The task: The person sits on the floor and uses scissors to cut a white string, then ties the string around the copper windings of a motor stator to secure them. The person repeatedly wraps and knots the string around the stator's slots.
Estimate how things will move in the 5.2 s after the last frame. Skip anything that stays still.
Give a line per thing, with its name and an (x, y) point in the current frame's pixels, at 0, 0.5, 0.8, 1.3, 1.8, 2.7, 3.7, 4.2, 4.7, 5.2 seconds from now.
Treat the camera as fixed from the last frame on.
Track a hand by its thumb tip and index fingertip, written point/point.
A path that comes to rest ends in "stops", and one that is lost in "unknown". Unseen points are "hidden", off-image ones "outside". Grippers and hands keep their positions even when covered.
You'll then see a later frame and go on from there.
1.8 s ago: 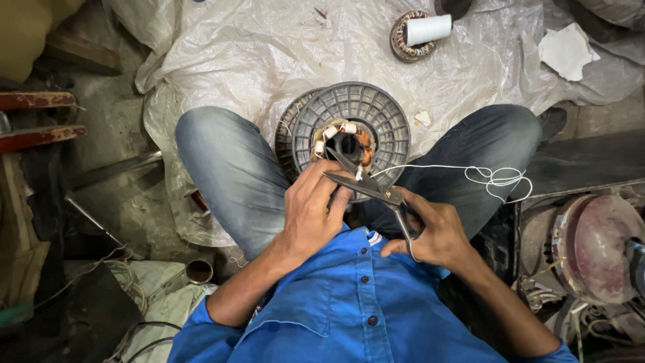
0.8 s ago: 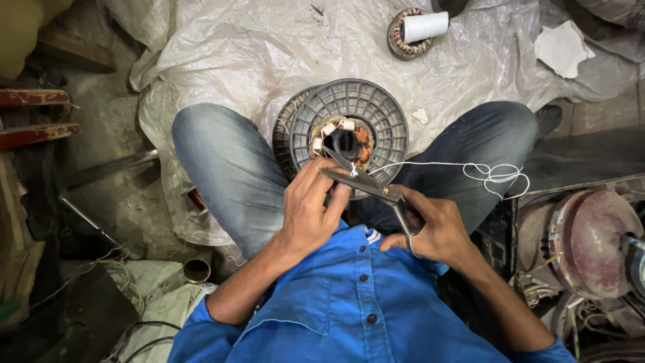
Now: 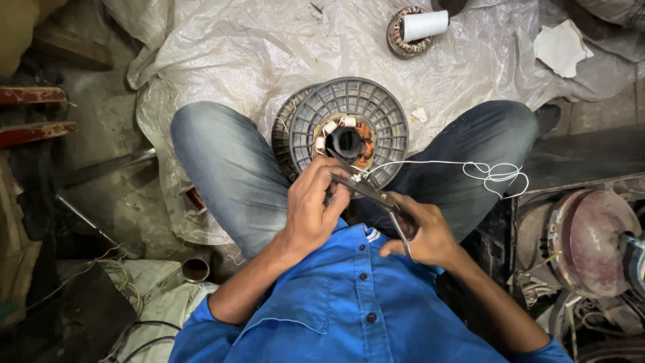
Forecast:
metal scissors: (381, 198) (378, 191) (383, 195) (480, 103) (381, 36) (351, 54) stops
white string: (465, 164) (465, 165) (465, 164) (435, 161) (426, 161) (463, 226) stops
copper-wound stator with white insulation: (344, 141) (344, 142) (343, 142) (346, 141) (346, 147) (337, 161) (339, 169) stops
grey plastic spool: (348, 135) (348, 135) (348, 135) (348, 135) (348, 135) (347, 157) (359, 166) (354, 162) (352, 162) (349, 165)
left hand: (344, 184)/(343, 176) (351, 185)/(346, 177) (351, 190)/(345, 179) (350, 188)/(348, 185) (345, 192)/(343, 189) (320, 192)/(318, 187) (342, 200)/(341, 195) (350, 200)/(347, 176) (351, 198)/(346, 176) (349, 199)/(341, 176)
right hand: (379, 255)/(386, 192) (385, 250)/(391, 191) (386, 257)/(391, 189) (444, 146)/(478, 112) (383, 58)/(375, 33) (339, 79)/(337, 84) (446, 197)/(446, 183) (430, 134)/(427, 121) (444, 115)/(439, 103) (445, 121)/(440, 109)

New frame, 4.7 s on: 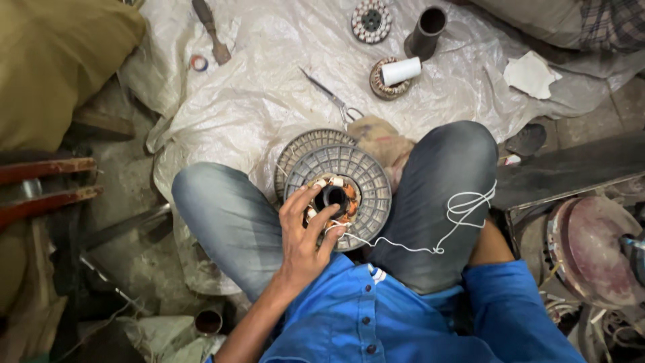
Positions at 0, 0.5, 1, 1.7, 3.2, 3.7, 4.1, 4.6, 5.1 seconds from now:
copper-wound stator with white insulation: (332, 202) (333, 208) (335, 202) (308, 187) stops
grey plastic spool: (337, 195) (339, 201) (338, 196) (320, 191) stops
beige and pink patterned cloth: (381, 144) (388, 152) (391, 168) (395, 172) (333, 255) (302, 245) (296, 241) (315, 256) (287, 242)
left hand: (343, 228)/(335, 208) (342, 230)/(330, 209) (336, 232)/(320, 207) (380, 236)/(375, 226) (293, 251)/(295, 234) (243, 245)/(253, 224) (263, 183)/(265, 173) (294, 232)/(295, 223) (264, 197)/(264, 187)
right hand: (423, 147)/(418, 137) (425, 151)/(419, 142) (436, 162)/(429, 154) (399, 172)/(393, 166) (406, 180)/(399, 179) (418, 187)/(410, 186) (428, 192)/(418, 192) (467, 222)/(455, 219) (481, 244)/(498, 231)

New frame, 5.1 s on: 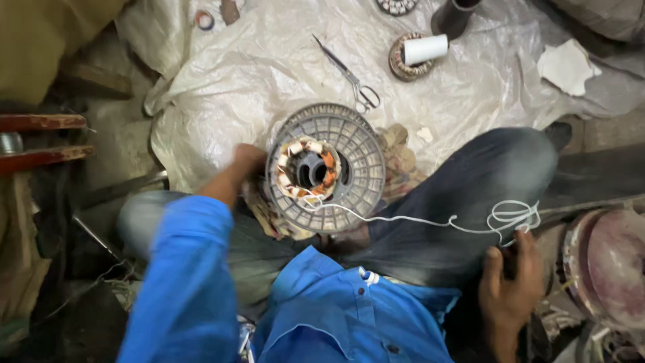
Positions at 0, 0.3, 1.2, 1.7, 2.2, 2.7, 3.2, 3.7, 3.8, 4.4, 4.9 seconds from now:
white string: (453, 222) (453, 222) (453, 222) (453, 222) (453, 222) (452, 224) (449, 226) (430, 233) (432, 233) (443, 236) (434, 239)
copper-wound stator with white insulation: (307, 170) (307, 170) (307, 170) (307, 170) (329, 182) stops
beige and pink patterned cloth: (287, 222) (296, 233) (400, 161) stops
right hand: (498, 252)/(519, 240) (456, 213)/(462, 193) outside (349, 216)/(366, 198) (334, 294)/(338, 282) (346, 249)/(355, 241) (344, 264)/(351, 252) (377, 305)/(366, 296) (396, 322)/(382, 313) (353, 232)/(362, 214) (340, 264)/(337, 255)

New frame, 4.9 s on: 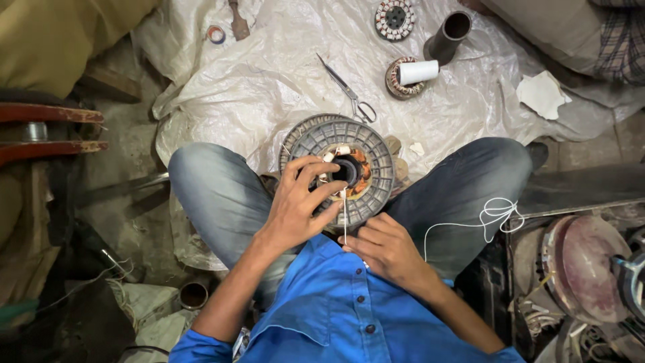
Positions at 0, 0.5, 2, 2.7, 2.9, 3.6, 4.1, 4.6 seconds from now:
white string: (429, 230) (438, 227) (434, 227) (364, 250) (368, 206) (296, 181) (293, 193) (287, 191)
left hand: (339, 202)/(342, 183) (337, 207)/(342, 190) (351, 250)/(358, 234) (319, 259)/(328, 251) (238, 202)/(244, 199) (126, 169)/(123, 163) (210, 183)/(226, 186) (337, 249)/(336, 226)
right hand: (345, 251)/(343, 241) (339, 259)/(329, 250) (379, 281)/(379, 273) (387, 254)/(390, 244) (447, 208)/(449, 201) (423, 188)/(427, 182) (396, 207)/(400, 199) (363, 237)/(368, 224)

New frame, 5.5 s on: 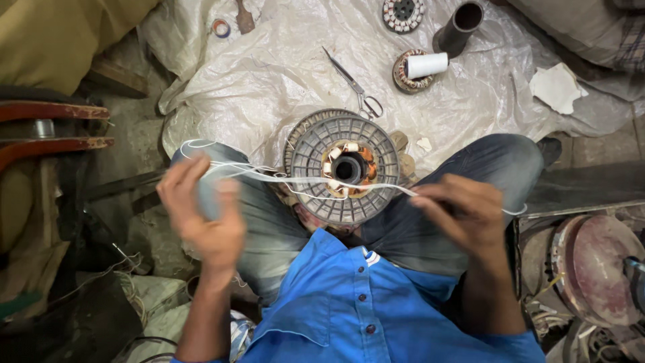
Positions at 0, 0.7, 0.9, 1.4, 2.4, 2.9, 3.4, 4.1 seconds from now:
white string: (287, 179) (284, 157) (267, 177) (277, 182) (266, 180) (267, 184) (265, 177) (272, 174)
left hand: (229, 187)/(213, 170) (312, 209)/(291, 178) (350, 220)/(349, 207) (257, 181)/(262, 186) outside outside outside/(600, 354) (568, 349)/(565, 325)
right hand: (403, 201)/(406, 191) (385, 226)/(386, 214) (375, 224)/(378, 212) (446, 189)/(450, 180) (402, 203)/(407, 197) (392, 217)/(394, 208) (385, 220)/(391, 214) (375, 220)/(378, 213)

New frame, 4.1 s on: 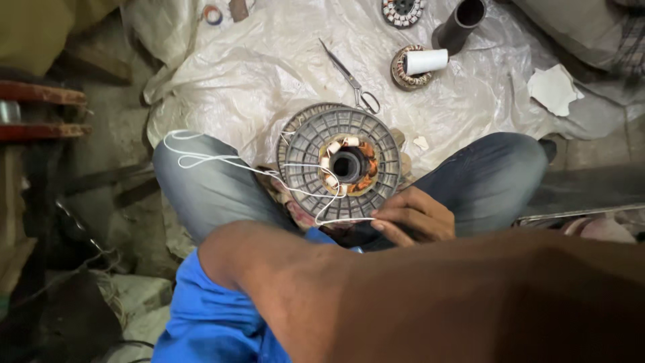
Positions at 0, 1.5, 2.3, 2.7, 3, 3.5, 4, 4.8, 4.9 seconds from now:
white string: (267, 172) (257, 174) (249, 172) (250, 171) (249, 170) (249, 168) (248, 168) (250, 171) (252, 170)
left hand: outside/(629, 353) (360, 262)/(354, 245) (341, 200)/(337, 182) (350, 207)/(344, 183) (350, 199)/(346, 185) (350, 194)/(340, 172) (343, 205)/(337, 173) (349, 220)/(346, 214) (348, 222)/(345, 213)
right hand: (377, 221)/(381, 215) (373, 252)/(378, 241) (387, 195)/(387, 190) (380, 176)/(380, 169) (374, 182)/(376, 178) (385, 173)/(386, 167) (367, 172)/(366, 166) (364, 196)/(368, 176) (347, 246)/(348, 227)

